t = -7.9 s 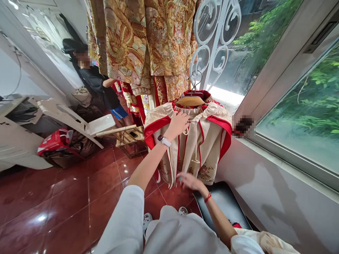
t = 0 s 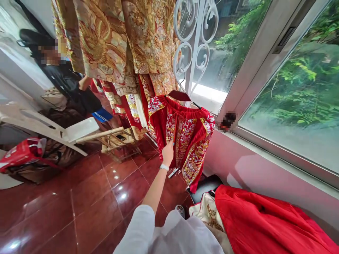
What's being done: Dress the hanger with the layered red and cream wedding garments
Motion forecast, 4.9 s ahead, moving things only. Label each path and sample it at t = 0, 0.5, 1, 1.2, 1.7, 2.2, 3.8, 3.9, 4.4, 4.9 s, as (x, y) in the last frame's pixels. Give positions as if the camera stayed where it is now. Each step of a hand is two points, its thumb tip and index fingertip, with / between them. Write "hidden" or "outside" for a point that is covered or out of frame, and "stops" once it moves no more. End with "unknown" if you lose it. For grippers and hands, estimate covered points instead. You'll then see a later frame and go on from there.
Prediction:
red embroidered skirt: (181, 138) (180, 135) (177, 137) (176, 139) (175, 135) (176, 133) (169, 146) (173, 161) (177, 193) (182, 198)
left hand: (172, 147)/(174, 146) (181, 192)/(185, 192) (181, 128)/(185, 121) (182, 133)/(182, 130) (168, 206)/(171, 208) (170, 156)/(173, 151) (134, 122)/(131, 123) (141, 140)/(138, 142) (140, 228)/(143, 229) (159, 219)/(159, 221)

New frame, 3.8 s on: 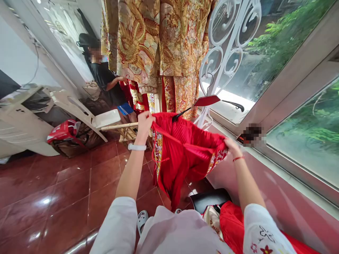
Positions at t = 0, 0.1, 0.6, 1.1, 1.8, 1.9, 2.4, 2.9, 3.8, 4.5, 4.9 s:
red embroidered skirt: (181, 152) (182, 168) (181, 201) (185, 209) (192, 215) (194, 211) (199, 198) (189, 166) (193, 145) (200, 154) (205, 149)
left hand: (152, 122)/(149, 123) (155, 141)/(153, 142) (140, 226)/(143, 228) (159, 222)/(159, 224) unknown
right hand: (223, 142)/(221, 142) (216, 158)/(213, 157) (211, 191)/(205, 183) (207, 211)/(200, 206) (220, 221)/(213, 213) (222, 220)/(215, 212) (234, 192)/(238, 177) (227, 139)/(241, 123) (238, 126)/(239, 120) (244, 133)/(248, 125) (264, 118)/(257, 117)

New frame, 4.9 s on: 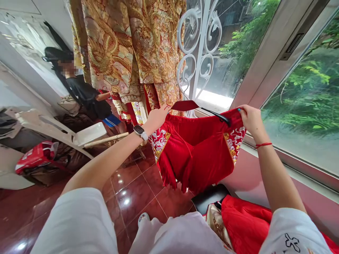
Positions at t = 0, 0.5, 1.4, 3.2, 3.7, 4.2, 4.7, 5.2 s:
red embroidered skirt: (195, 148) (195, 148) (195, 148) (183, 148) (181, 146) (180, 146) (177, 142) (179, 143)
right hand: (240, 112)/(235, 111) (246, 120)/(243, 122) (243, 111)/(237, 111) (200, 158)/(198, 155) (181, 156)/(183, 149) (178, 149)/(179, 148) (176, 165)/(173, 164) unknown

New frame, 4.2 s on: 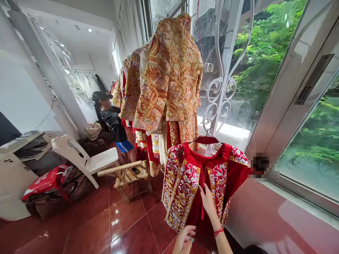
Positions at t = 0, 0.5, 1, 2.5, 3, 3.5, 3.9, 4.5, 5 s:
left hand: (198, 238)/(197, 231) (206, 226)/(207, 218) (225, 252)/outside (199, 221)/(202, 215) (199, 216)/(203, 211) (199, 211)/(201, 205) (199, 213)/(203, 209) (200, 211)/(204, 207) (205, 210)/(208, 210)
right hand: (199, 186)/(199, 186) (204, 211)/(197, 209) unknown

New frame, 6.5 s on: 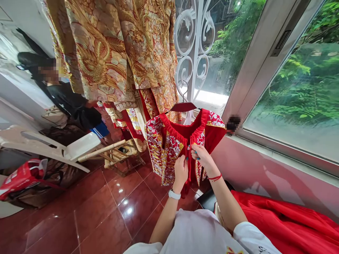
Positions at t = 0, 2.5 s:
left hand: (185, 159)/(188, 158) (165, 113)/(164, 118)
right hand: (188, 147)/(193, 150) (182, 136)/(189, 139)

